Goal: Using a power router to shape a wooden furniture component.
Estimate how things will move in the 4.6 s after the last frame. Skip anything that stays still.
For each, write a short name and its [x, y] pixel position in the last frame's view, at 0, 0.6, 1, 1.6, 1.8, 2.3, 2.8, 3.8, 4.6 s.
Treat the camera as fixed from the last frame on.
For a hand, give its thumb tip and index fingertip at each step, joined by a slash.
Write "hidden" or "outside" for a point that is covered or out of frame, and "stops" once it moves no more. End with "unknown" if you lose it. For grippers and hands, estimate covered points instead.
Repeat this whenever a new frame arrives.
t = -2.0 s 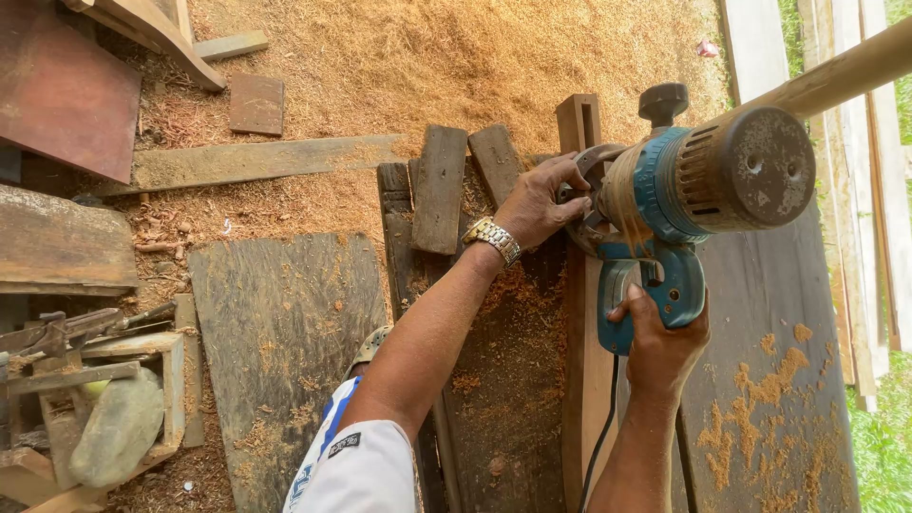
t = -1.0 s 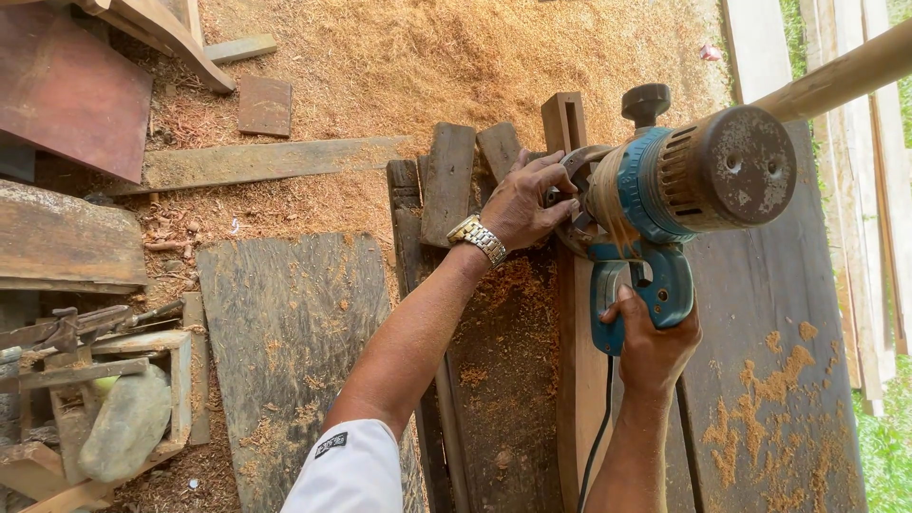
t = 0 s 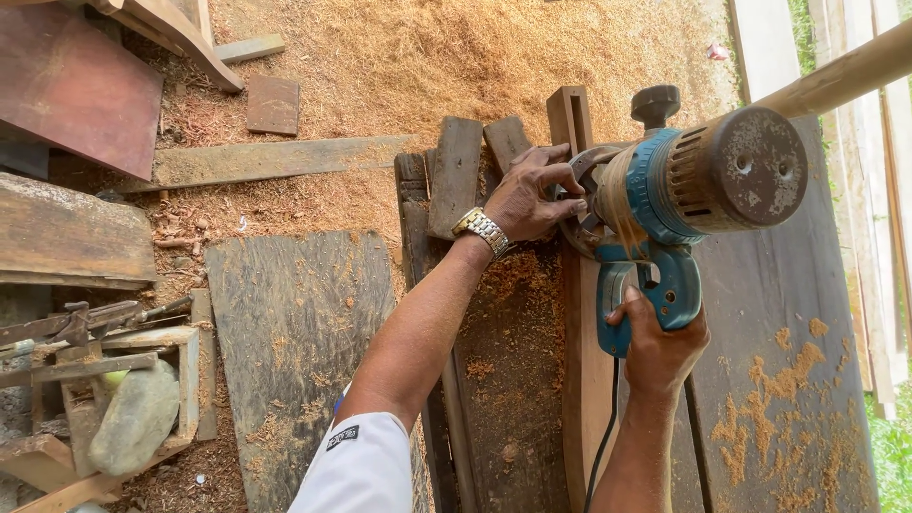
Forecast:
teal and brown power router: [674, 200] [672, 196] [664, 196] [669, 189] [670, 188] [746, 239] [781, 325] [835, 461] [659, 308]
curved wooden furniture piece with mortise slot: [591, 370] [591, 370] [591, 370] [591, 370] [591, 370] [591, 370] [641, 507] outside outside
left hand: [582, 209]/[573, 195] [581, 206]/[570, 194] [573, 210]/[571, 187] [576, 201]/[570, 185] [577, 200]/[573, 182] [545, 229]/[570, 208] [563, 460]/[630, 437] [516, 507]/[575, 469] [523, 347]/[498, 297]
right hand: [634, 291]/[644, 283] [635, 288]/[643, 280] [630, 288]/[637, 281] [630, 281]/[641, 271] [630, 280]/[642, 270] [700, 337]/[722, 323] unknown

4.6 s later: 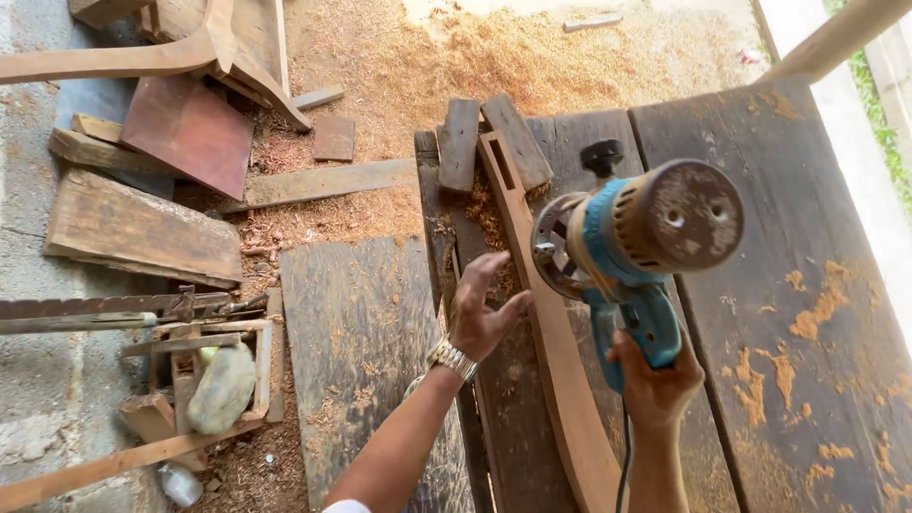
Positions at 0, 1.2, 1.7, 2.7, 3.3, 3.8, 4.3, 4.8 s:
teal and brown power router: [631, 245] [578, 164] stops
left hand: [531, 298]/[506, 257] [520, 193]/[509, 186] stops
right hand: [623, 331]/[635, 318] [582, 244]/[592, 232] [579, 238]/[588, 229] [579, 238]/[588, 231] [579, 236]/[586, 232] [578, 237]/[588, 232] [576, 243]/[587, 238] [579, 244]/[589, 243]

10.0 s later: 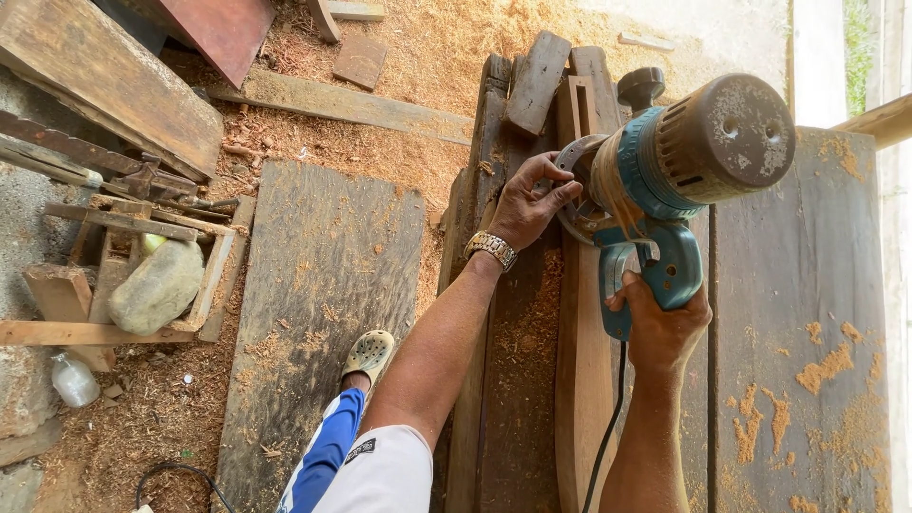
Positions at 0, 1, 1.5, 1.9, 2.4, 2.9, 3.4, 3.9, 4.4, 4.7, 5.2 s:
teal and brown power router: [665, 177] [665, 185] [666, 192] [668, 191] [665, 186] [663, 185] [660, 189] stops
left hand: [576, 190]/[569, 179] [582, 199]/[568, 186] [584, 202]/[570, 191] [582, 201]/[567, 193] [581, 200]/[567, 190] [578, 196]/[563, 188] [578, 201]/[564, 192] stops
right hand: [629, 273]/[649, 265] [628, 281]/[645, 271] [628, 289]/[643, 277] [630, 288]/[646, 275] [629, 284]/[644, 272] [627, 281]/[642, 270] [623, 286]/[639, 276] [627, 290]/[640, 283] [627, 293]/[640, 285] [625, 291]/[640, 282] [626, 290]/[641, 277]

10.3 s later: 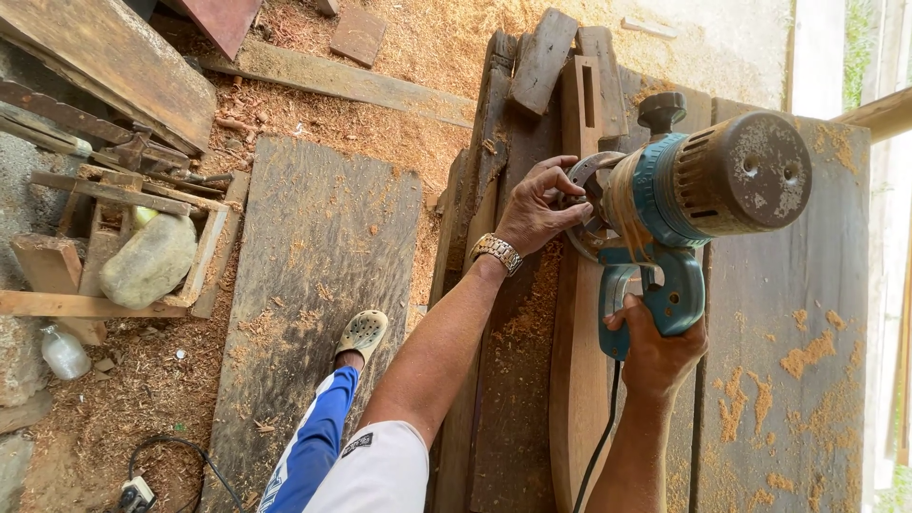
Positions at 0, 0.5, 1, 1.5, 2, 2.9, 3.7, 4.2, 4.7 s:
teal and brown power router: [677, 204] [675, 199] [674, 200] [675, 200] [670, 201] [674, 204] [831, 351] [723, 467] outside
left hand: [589, 208]/[577, 197] [586, 204]/[574, 194] [585, 204]/[573, 194] [586, 206]/[575, 194] [583, 208]/[574, 195] [585, 211]/[574, 198] [545, 198]/[566, 169] [576, 193]/[586, 176] [631, 94]/[647, 90]
right hand: [631, 297]/[651, 286] [630, 294]/[647, 285] [628, 293]/[661, 272] [629, 295]/[649, 279] [624, 293]/[649, 270] [627, 298]/[651, 277] [796, 449]/[822, 443] unknown

